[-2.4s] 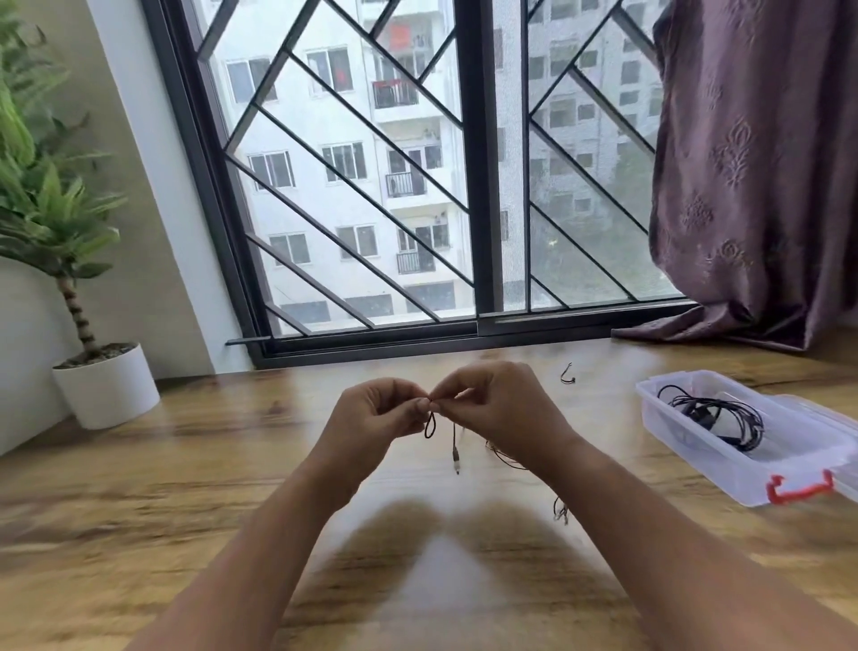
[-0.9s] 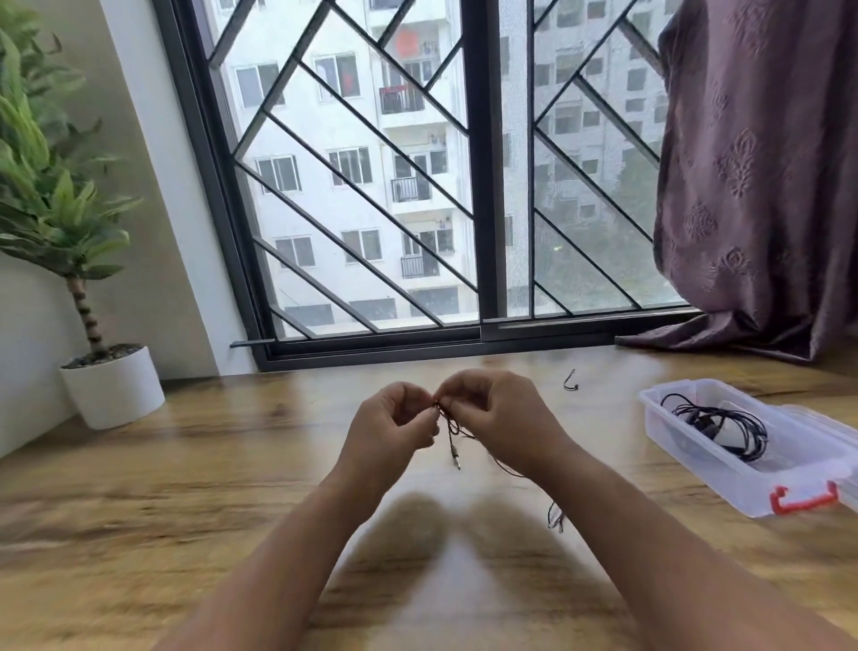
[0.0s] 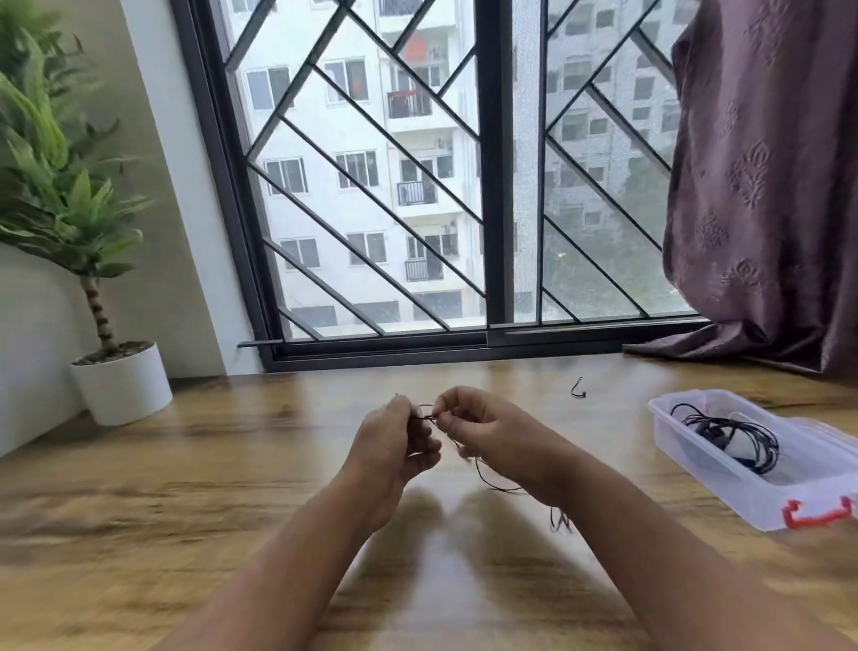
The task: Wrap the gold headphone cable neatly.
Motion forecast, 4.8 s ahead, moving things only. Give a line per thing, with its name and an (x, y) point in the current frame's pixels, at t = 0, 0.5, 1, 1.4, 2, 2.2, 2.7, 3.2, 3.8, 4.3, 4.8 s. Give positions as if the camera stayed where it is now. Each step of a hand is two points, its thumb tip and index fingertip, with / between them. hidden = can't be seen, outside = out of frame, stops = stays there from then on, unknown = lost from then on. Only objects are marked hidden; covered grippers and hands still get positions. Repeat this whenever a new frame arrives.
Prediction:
black and gold headphone cable: (493, 477) (483, 466) (522, 483) (497, 493) (515, 484) (523, 488) (522, 490) (522, 498) stops
left hand: (414, 409)/(426, 418) (409, 371)/(422, 391) (390, 392)/(393, 390) (455, 414)/(465, 421) (438, 393)/(426, 408) (439, 389)/(432, 383) (432, 386)/(438, 384) (438, 399)/(431, 393) (422, 402)/(427, 403) (438, 410)/(439, 407) (436, 410)/(438, 407)
right hand: (438, 415)/(430, 420) (448, 414)/(438, 403) (440, 445)/(444, 476) (463, 438)/(475, 386) (478, 383)/(465, 373) (456, 401)/(439, 380) (487, 359)/(472, 357) (448, 400)/(449, 404) (457, 391)/(452, 394) (451, 404)/(443, 404) (446, 406)/(441, 400)

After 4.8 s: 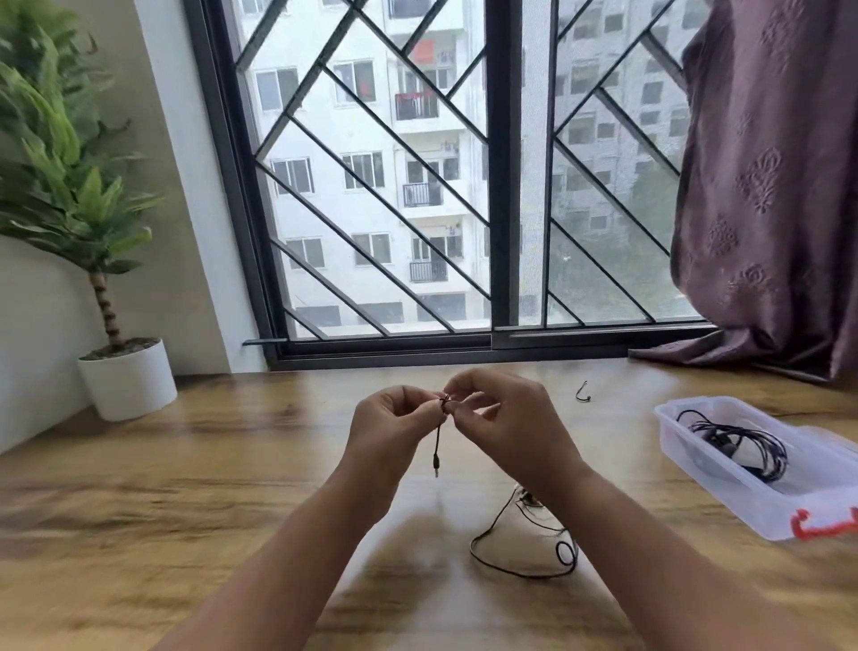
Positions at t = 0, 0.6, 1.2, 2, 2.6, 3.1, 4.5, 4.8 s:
black and gold headphone cable: (521, 505) (521, 502) (518, 499) (525, 500) (527, 498) (514, 499) (517, 482) (525, 483)
left hand: (440, 411)/(442, 409) (434, 402)/(441, 405) (436, 405)/(431, 400) (462, 416)/(468, 408) (451, 412)/(464, 401) (398, 387)/(409, 374) (505, 453)/(512, 455) (509, 446)/(508, 449)
right hand: (450, 407)/(446, 401) (456, 398)/(443, 393) (458, 393)/(446, 394) (473, 388)/(463, 385) (453, 391)/(468, 389) (442, 404)/(432, 412) (551, 308)/(499, 292) (591, 308)/(540, 298)

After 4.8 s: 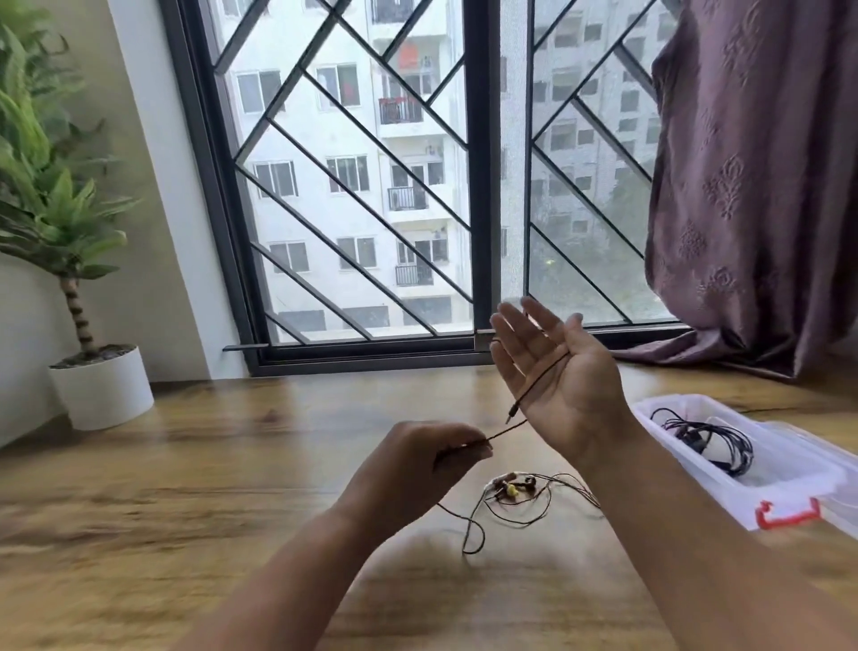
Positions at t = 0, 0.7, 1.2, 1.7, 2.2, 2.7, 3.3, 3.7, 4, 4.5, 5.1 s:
black and gold headphone cable: (504, 483) (486, 496) (499, 484) (502, 481) (505, 468) (511, 463) (448, 499) (451, 508) (498, 455) (535, 411) (486, 452)
left hand: (488, 447)/(487, 450) (426, 379)/(427, 385) (433, 395)/(437, 405) (416, 385)/(425, 404) (473, 443)/(474, 456) (496, 454)/(499, 458) (449, 394)/(450, 388) (445, 393)/(453, 390) (472, 420)/(476, 426) (501, 459)/(501, 466) (449, 398)/(450, 396)
right hand: (567, 310)/(517, 301) (447, 367)/(423, 474) (491, 337)/(453, 389) (499, 334)/(458, 381) (540, 316)/(492, 312) (584, 314)/(525, 298) (462, 361)/(447, 455) (467, 353)/(447, 441) (524, 315)/(487, 334) (559, 309)/(495, 321) (452, 366)/(445, 454)

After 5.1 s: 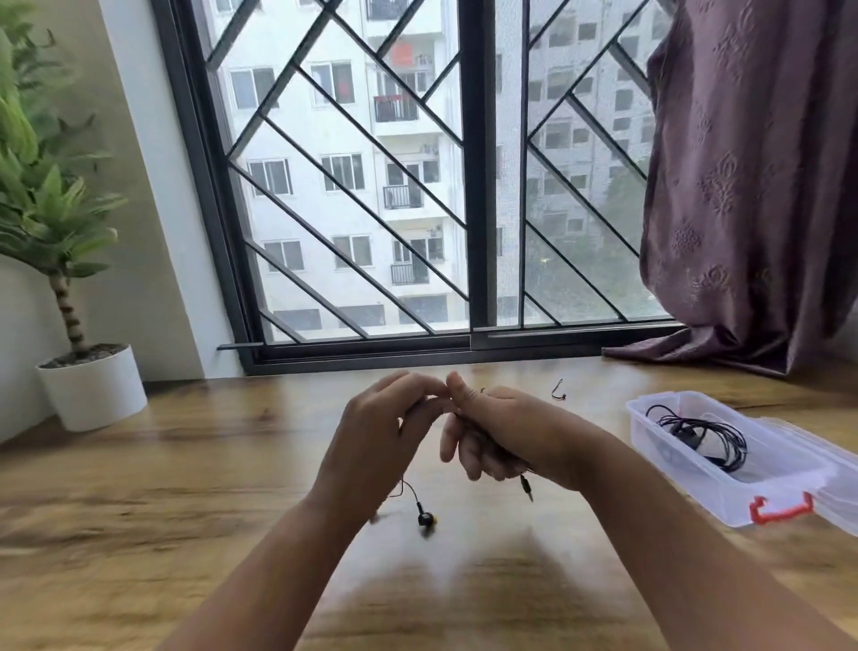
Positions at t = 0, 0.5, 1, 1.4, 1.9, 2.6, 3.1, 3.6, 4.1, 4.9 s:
black and gold headphone cable: (483, 450) (473, 453) (503, 425) (519, 402) (520, 409) (469, 442) (476, 418) (476, 421) (468, 403) (454, 400)
left hand: (445, 396)/(447, 394) (430, 378)/(416, 369) (460, 410)/(467, 439) (494, 469)/(506, 460) (495, 457)/(503, 457) (466, 433)/(447, 425) (479, 433)/(489, 431) (484, 437)/(492, 432) (464, 428)/(472, 430) (445, 420)/(449, 423)
right hand: (448, 364)/(441, 452) (447, 367)/(407, 505) (508, 317)/(446, 341) (547, 312)/(489, 309) (546, 321)/(486, 328) (458, 354)/(415, 387) (473, 358)/(447, 365) (481, 354)/(447, 366) (517, 334)/(441, 374) (442, 422)/(448, 428)

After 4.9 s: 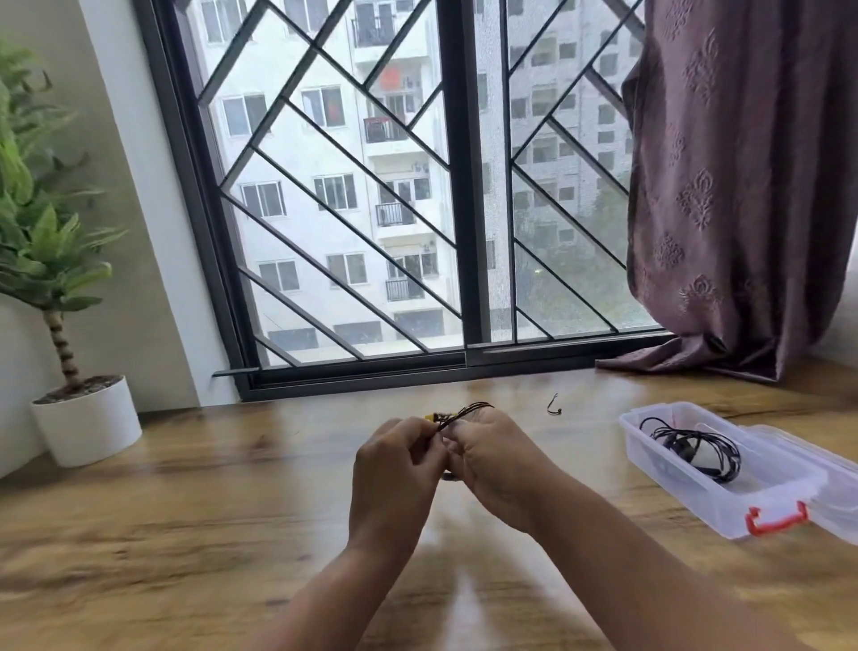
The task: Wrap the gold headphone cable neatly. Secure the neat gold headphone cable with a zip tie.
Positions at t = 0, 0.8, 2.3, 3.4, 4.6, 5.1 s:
black and gold headphone cable: (449, 421) (422, 432) (422, 439) (410, 438) (413, 455) (410, 451)
small black zip tie: (552, 405) (552, 405) (492, 429) (407, 425) (409, 418) (412, 413)
left hand: (441, 442)/(444, 445) (411, 432)/(410, 452) (402, 432)/(407, 443) (398, 427)/(401, 427) (411, 427)/(410, 422) (411, 419)/(415, 415)
right hand: (438, 444)/(444, 450) (435, 444)/(428, 429) (506, 430)/(494, 425) (421, 437)/(417, 440) (416, 415)/(412, 410) (417, 419)/(414, 410)

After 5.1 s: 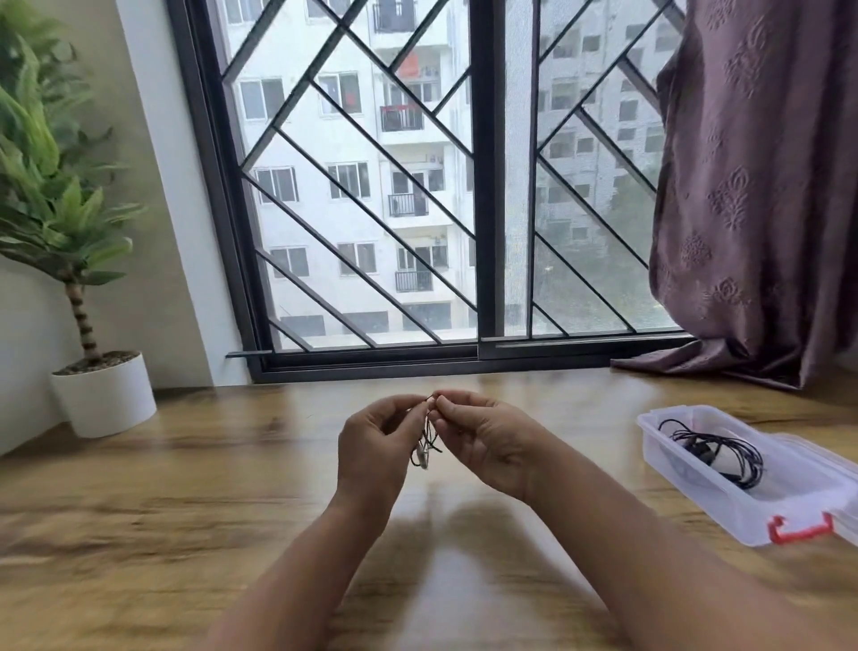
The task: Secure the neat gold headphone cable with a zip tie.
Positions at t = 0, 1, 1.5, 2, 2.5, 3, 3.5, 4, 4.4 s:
left hand: (428, 408)/(432, 404) (426, 414)/(427, 423) (432, 418)/(432, 425) (430, 425)/(433, 433) (429, 417)/(432, 424) (426, 416)/(434, 417) (430, 411)/(430, 411) (436, 412)/(440, 411) (428, 415)/(434, 417)
right hand: (434, 408)/(431, 400) (427, 418)/(411, 412) (427, 419)/(418, 416) (429, 422)/(424, 418) (429, 415)/(429, 411) (434, 406)/(433, 408) (437, 395)/(434, 399) (442, 389)/(447, 393) (433, 400)/(435, 396)

